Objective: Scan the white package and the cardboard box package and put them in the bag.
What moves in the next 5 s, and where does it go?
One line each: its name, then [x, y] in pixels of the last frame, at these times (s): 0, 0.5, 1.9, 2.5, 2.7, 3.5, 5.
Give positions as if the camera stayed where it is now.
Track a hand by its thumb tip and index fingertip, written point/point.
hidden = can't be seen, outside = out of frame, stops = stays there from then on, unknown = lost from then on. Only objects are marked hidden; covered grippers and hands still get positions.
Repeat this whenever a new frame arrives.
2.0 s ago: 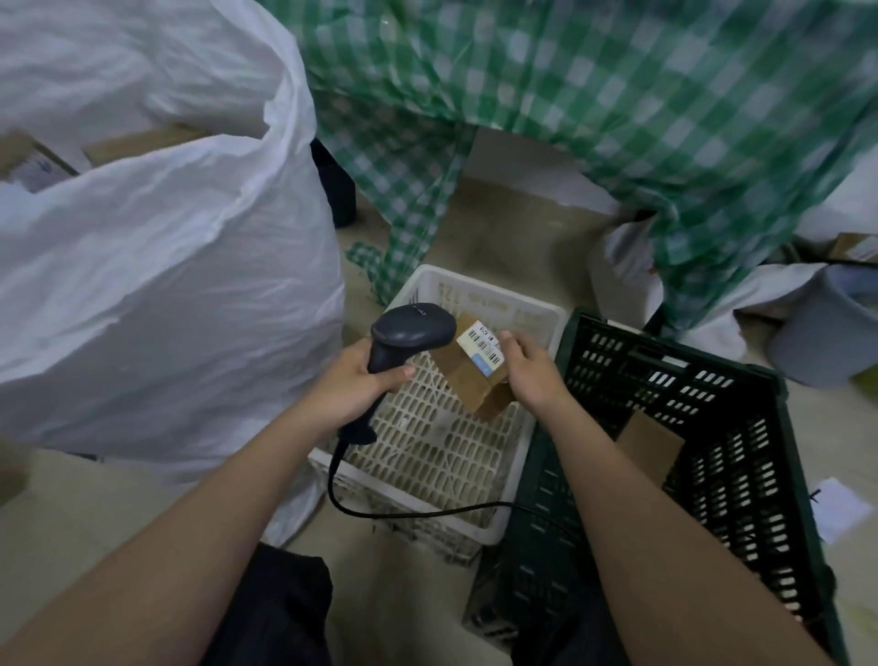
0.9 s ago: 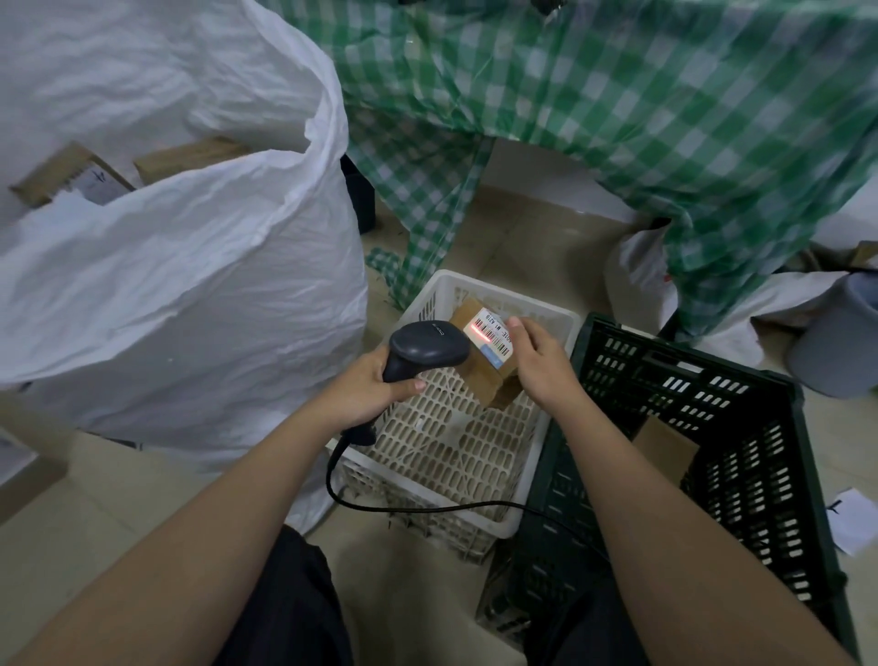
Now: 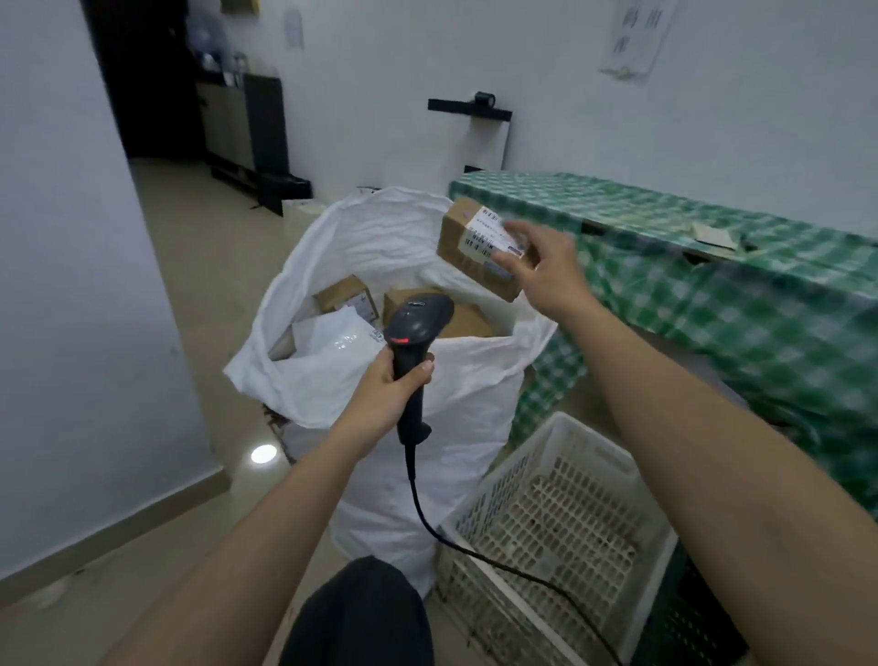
black barcode scanner: [413, 341] [538, 371] [727, 536] [671, 467] [646, 478] [632, 504] [595, 511]
small cardboard box: [484, 249] [460, 326] stops
larger cardboard box with red-printed tape: hidden hidden outside [755, 554] [704, 558] [663, 558] [652, 562]
left hand: [431, 362]/[430, 349] [552, 397]/[551, 390] [733, 552]/[733, 549] [683, 485]/[679, 485] [654, 498]/[652, 498] [635, 522]/[638, 518] [596, 529]/[596, 514]
right hand: [497, 255]/[502, 229] [621, 411]/[613, 386] [721, 644]/outside [762, 560]/[775, 554] [730, 551]/[721, 550] [656, 589]/[684, 549] [656, 510]/[662, 512]

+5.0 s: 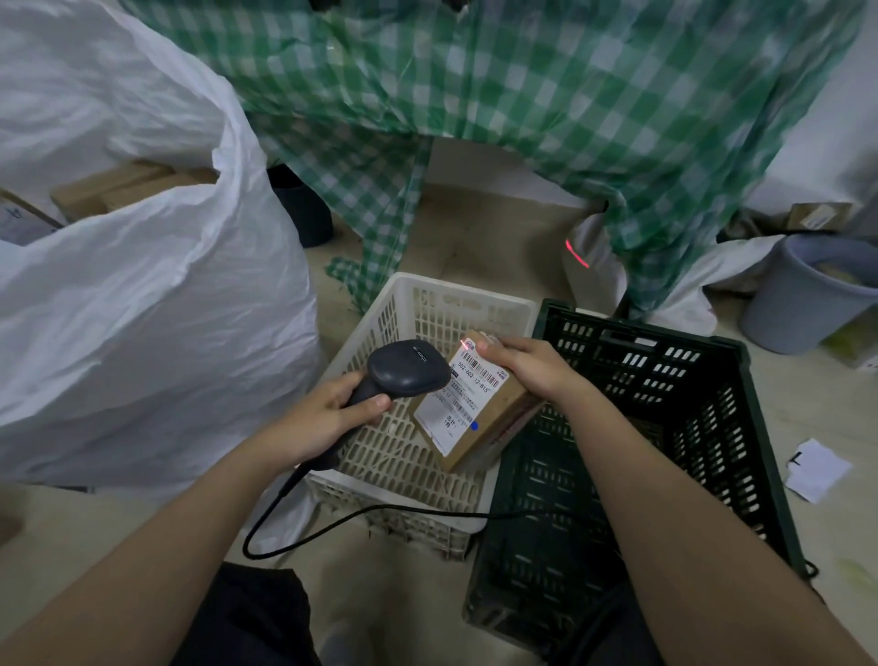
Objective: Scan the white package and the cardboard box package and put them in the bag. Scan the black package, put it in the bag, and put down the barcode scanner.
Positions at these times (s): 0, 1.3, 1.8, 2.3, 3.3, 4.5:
black barcode scanner: [395, 378] [77, 232] outside outside [843, 169] [719, 440]
larger cardboard box with red-printed tape: [476, 402] [413, 243] [170, 66] [73, 158] stops
left hand: [397, 399]/[401, 379] [107, 290]/[130, 274] outside outside [783, 297]/[737, 264] [649, 552]/[680, 516]
right hand: [474, 343]/[492, 339] [396, 187]/[471, 147] outside [73, 128]/[40, 96] [862, 244]/outside [714, 472]/[719, 465]

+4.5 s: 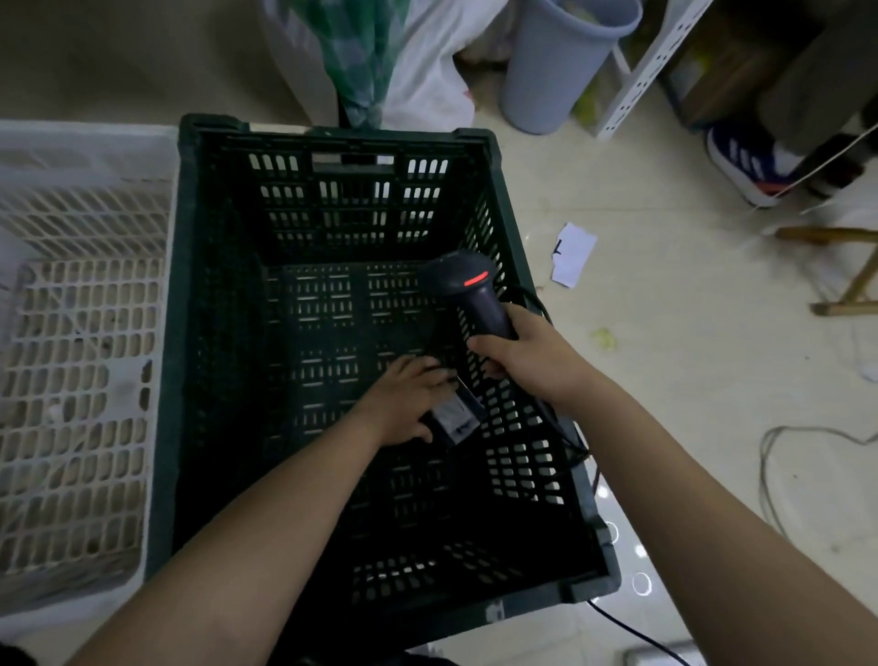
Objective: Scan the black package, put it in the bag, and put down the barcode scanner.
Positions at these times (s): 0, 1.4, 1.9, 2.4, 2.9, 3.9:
black barcode scanner: [471, 291] outside outside outside outside outside
black box with white label: [454, 409] hidden outside hidden hidden outside
right hand: [471, 337]/[476, 325] outside outside outside outside outside

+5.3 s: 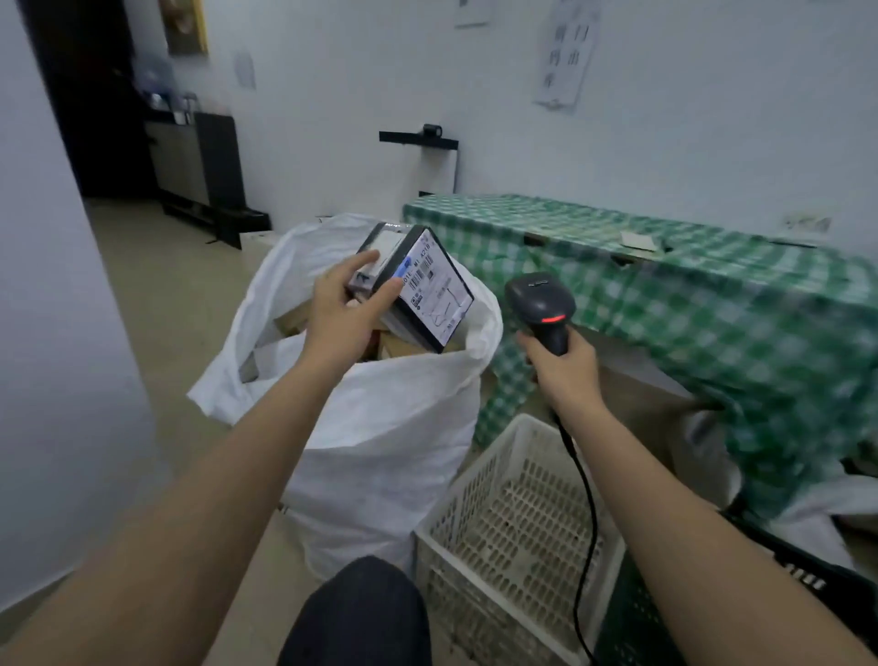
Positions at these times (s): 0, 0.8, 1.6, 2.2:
black barcode scanner: [545, 310] [486, 315] [536, 277] [744, 222]
left hand: [402, 274]/[384, 248] [389, 390]/[385, 378] [488, 269]/[490, 258] [656, 229]/[658, 224]
right hand: [517, 328]/[530, 334] [472, 335]/[492, 334] [529, 297]/[545, 286] [734, 242]/[759, 225]

